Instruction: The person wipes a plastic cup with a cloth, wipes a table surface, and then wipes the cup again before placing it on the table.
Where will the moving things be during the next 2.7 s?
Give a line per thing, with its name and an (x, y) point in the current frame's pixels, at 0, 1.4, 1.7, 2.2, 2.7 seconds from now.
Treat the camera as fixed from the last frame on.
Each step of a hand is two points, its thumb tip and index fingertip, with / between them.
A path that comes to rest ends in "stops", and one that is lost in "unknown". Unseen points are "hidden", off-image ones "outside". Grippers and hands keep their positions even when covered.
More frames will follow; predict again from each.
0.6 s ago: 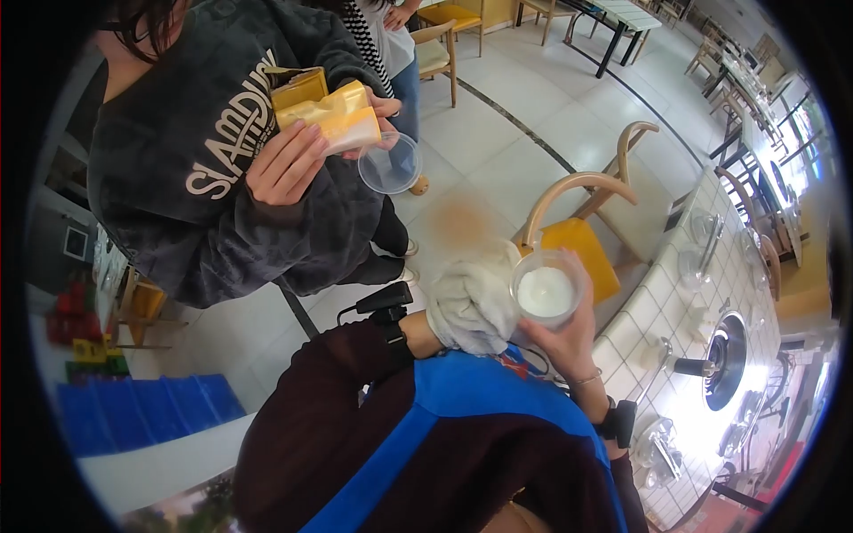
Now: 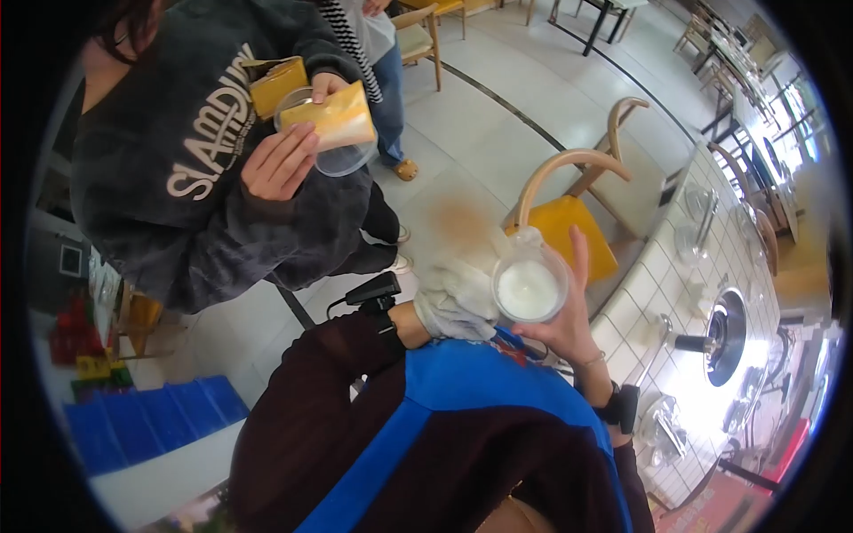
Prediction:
clear plastic cup with white contents: (529, 286) (537, 348) (572, 369) (664, 407) (661, 381)
white cloth: (456, 290) (482, 324) (518, 351) (565, 387) (522, 383)
left hand: (480, 324)/(503, 294) (547, 350)/(559, 313) (563, 373)/(577, 340) (605, 382)/(598, 363) (563, 387)/(559, 366)
right hand: (508, 329)/(547, 246) (526, 380)/(555, 314) (550, 394)/(597, 345) (651, 408)/(684, 407) (651, 377)/(678, 383)

